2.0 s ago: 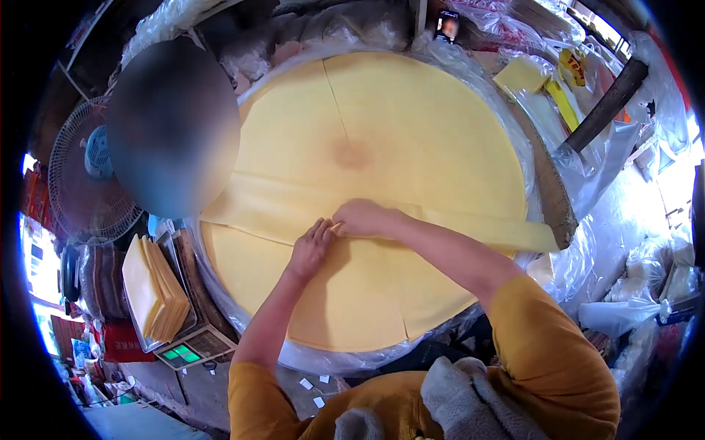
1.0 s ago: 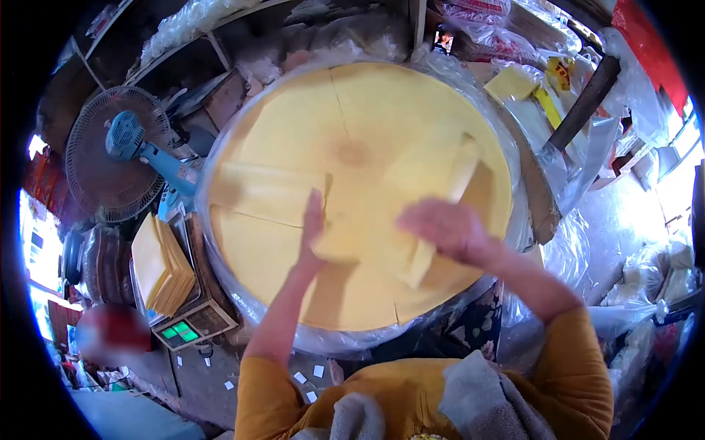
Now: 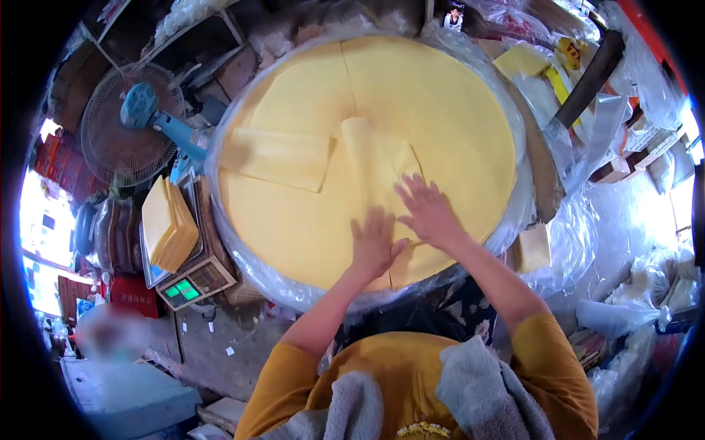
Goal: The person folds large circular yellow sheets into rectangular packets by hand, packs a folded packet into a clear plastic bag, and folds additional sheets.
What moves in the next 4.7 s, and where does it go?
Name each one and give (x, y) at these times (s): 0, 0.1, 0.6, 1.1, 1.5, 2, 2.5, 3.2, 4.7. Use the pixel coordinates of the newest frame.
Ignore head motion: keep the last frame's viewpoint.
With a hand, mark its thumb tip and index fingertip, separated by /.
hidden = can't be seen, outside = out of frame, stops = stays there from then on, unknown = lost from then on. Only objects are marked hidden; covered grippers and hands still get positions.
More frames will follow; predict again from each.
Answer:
yellow sheet piece folded into a small packet: (383, 187) (382, 183) (392, 201) (389, 211) (391, 210) (386, 175) (390, 174) (405, 208) (468, 194)
thick stack of folded yellow sheets: (169, 224) (169, 224) (169, 224) (169, 224) (169, 224) (169, 224) (169, 224) (167, 223) (366, 199)
left hand: (402, 239)/(390, 215) (391, 223)/(383, 205) (354, 173)/(354, 170) (349, 189)/(360, 176) (363, 254)/(374, 222) (358, 183)/(350, 188) (387, 180)/(375, 159) (150, 235)/(156, 240) (351, 220)/(328, 211)
right hand: (405, 217)/(402, 186) (403, 225)/(400, 198) (402, 224)/(401, 200) (387, 206)/(380, 182) (386, 215)/(379, 193) (425, 155)/(404, 162) (408, 164)/(419, 148) (417, 209)/(422, 181) (392, 214)/(410, 213)

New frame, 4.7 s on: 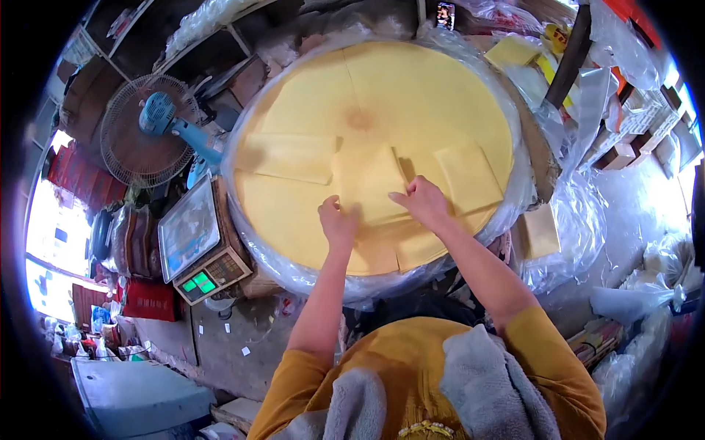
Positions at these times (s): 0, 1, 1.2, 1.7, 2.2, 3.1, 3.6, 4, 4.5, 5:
yellow sheet piece folded into a small packet: (468, 177) (468, 177) (468, 177) (468, 177) (467, 177) (389, 234) (333, 272) (309, 276) (365, 187) hidden
thick stack of folded yellow sheets: (370, 185) (373, 190) (373, 190) (373, 190) (373, 190) (357, 188) (364, 194) (372, 193) (378, 203) (373, 187)
thin bundle of folded yellow sheets: hidden (363, 264) (366, 263) (376, 269) (369, 276) (336, 285) (334, 275) (313, 277) (368, 190) hidden
folded yellow sheet packet: hidden hidden hidden hidden hidden hidden hidden (373, 189) (452, 132) (376, 184)
left hand: (357, 206)/(336, 199) (338, 280)/(350, 269) (345, 271)/(354, 261) (344, 267)/(347, 256) (346, 279)/(349, 265) (313, 283)/(311, 269) (318, 281)/(312, 266) (296, 287)/(289, 272) (351, 191)/(350, 176) (334, 187)/(338, 180)
right hand: (394, 196)/(411, 195) (396, 273)/(402, 270) (401, 269)/(398, 247) (404, 260)/(398, 254) (477, 182)/(492, 171) (373, 187)/(370, 178) (356, 256)/(360, 238) (396, 197)/(412, 185) (476, 142)/(478, 121) (395, 187)/(396, 164)

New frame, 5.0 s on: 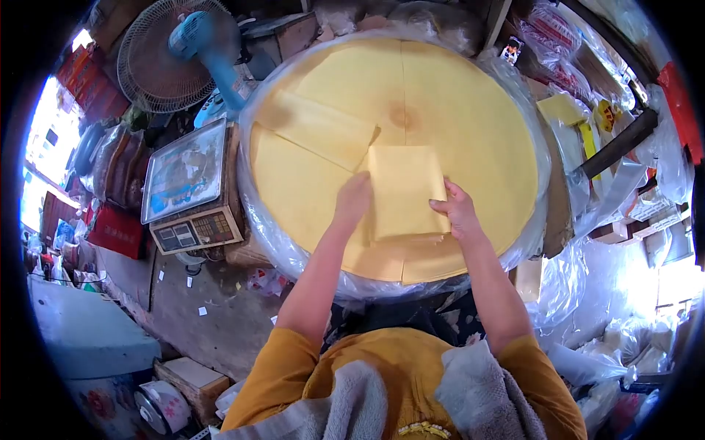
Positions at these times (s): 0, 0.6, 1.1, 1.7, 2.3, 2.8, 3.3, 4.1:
clear plastic zip bag: hidden hidden hidden (562, 111) (429, 180) (437, 161) (432, 174) (374, 239)
spare clear plastic bag: hidden hidden hidden hidden (526, 138) (507, 119) hidden hidden
left hand: (364, 179)/(368, 173) (386, 174)/(364, 151) (405, 192)/(387, 163) (404, 192)/(387, 163) (420, 185)/(421, 183) (421, 168)/(422, 168) (412, 186)/(415, 184) (399, 255)/(390, 254)
right hand: (430, 201)/(435, 178) (426, 179)/(446, 160) (473, 162)/(483, 145) (571, 123)/(572, 126) (490, 180)/(492, 168) (521, 135)/(526, 135) (493, 154)/(488, 138) (399, 263)/(404, 261)

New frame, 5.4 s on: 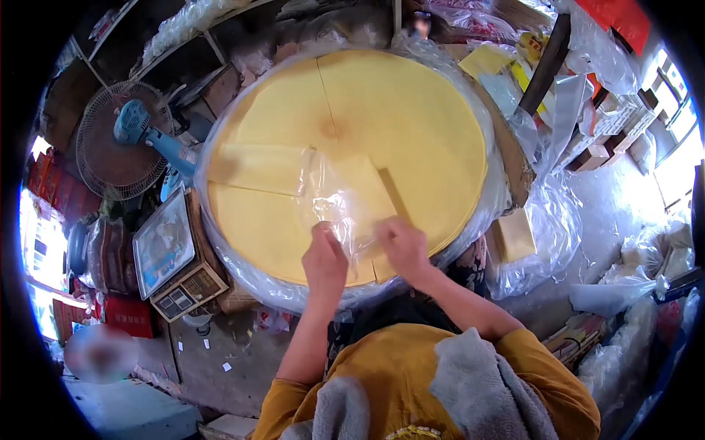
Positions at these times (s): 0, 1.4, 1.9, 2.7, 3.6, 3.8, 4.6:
thick stack of folded yellow sheets: (355, 198) (355, 198) (355, 198) (355, 198) (352, 201) (350, 201) (406, 247)
clear plastic zip bag: (336, 209) (382, 221) (374, 255) (277, 244) (275, 198) (275, 199) (329, 201)
left hand: (334, 235)/(328, 225) (402, 285)/(408, 269) (429, 324)/(439, 305) (264, 273)/(261, 268) (311, 207)/(315, 210) (312, 210)/(316, 213) (349, 226)/(345, 225)
right hand: (378, 228)/(384, 232) (362, 232)/(359, 195) (325, 236)/(347, 193) (297, 279)/(287, 274) (355, 184)/(364, 191) (359, 185)/(353, 193) (424, 231)/(415, 222)

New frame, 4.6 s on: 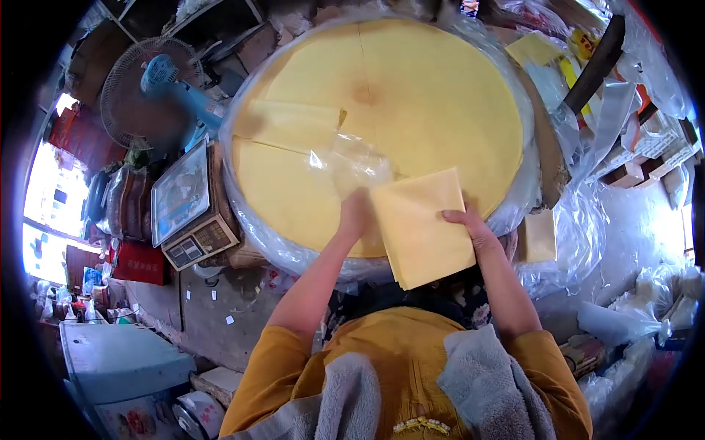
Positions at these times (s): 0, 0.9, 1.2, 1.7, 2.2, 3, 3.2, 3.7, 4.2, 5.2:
thick stack of folded yellow sheets: (424, 228) (406, 221) (403, 225) (402, 218) (402, 210) (406, 179) (405, 179) (407, 170) (408, 176) (401, 155)
clear plastic zip bag: (352, 167) (355, 165) (352, 167) (375, 165) (385, 145) (409, 132) (406, 131) (412, 146) (408, 163) (401, 145)
left hand: (369, 196)/(366, 195) (380, 175)/(383, 168) (383, 170)/(385, 168) (405, 203)/(408, 194) (380, 195)/(359, 175) (392, 208)/(389, 179) (395, 207)/(391, 186) (388, 196)/(378, 165) (391, 197)/(382, 168) (387, 184)/(374, 176)
right hand: (445, 214)/(438, 202) (413, 215)/(418, 186) (413, 213)/(407, 189) (411, 197)/(419, 177) (416, 194)/(420, 185) (425, 203)/(426, 168) (426, 203)/(429, 165) (426, 191)/(433, 156) (434, 194)/(439, 164) (432, 181)/(440, 172)

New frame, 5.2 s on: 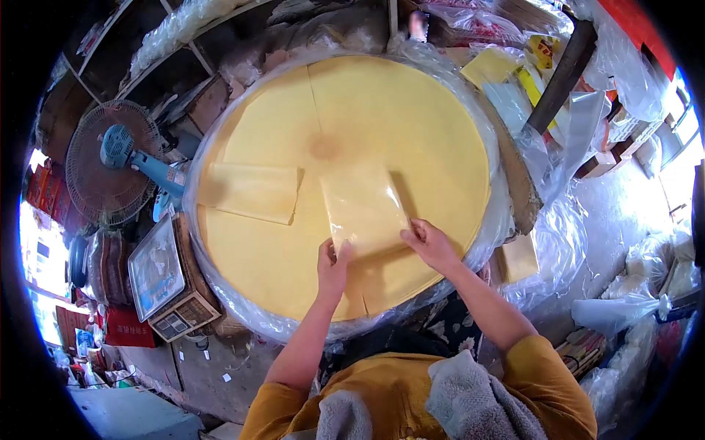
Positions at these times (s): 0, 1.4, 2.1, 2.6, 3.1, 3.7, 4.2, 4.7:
thick stack of folded yellow sheets: (365, 211) (357, 260) (356, 263) (359, 254) stops
clear plastic zip bag: (362, 205) (357, 248) (351, 250) (354, 239) (354, 241) stops
left hand: (353, 249)/(340, 240) (310, 245)/(309, 234) (296, 238)/(285, 223) (338, 259)/(314, 226) (331, 253)/(315, 234) (328, 248)/(313, 231) stops
right hand: (399, 239)/(406, 224) (417, 185)/(405, 175) (420, 215)/(424, 204) (418, 204)/(423, 194) (415, 204)/(423, 200) (409, 210)/(418, 202) (418, 208)/(425, 201) (415, 213)/(421, 206)

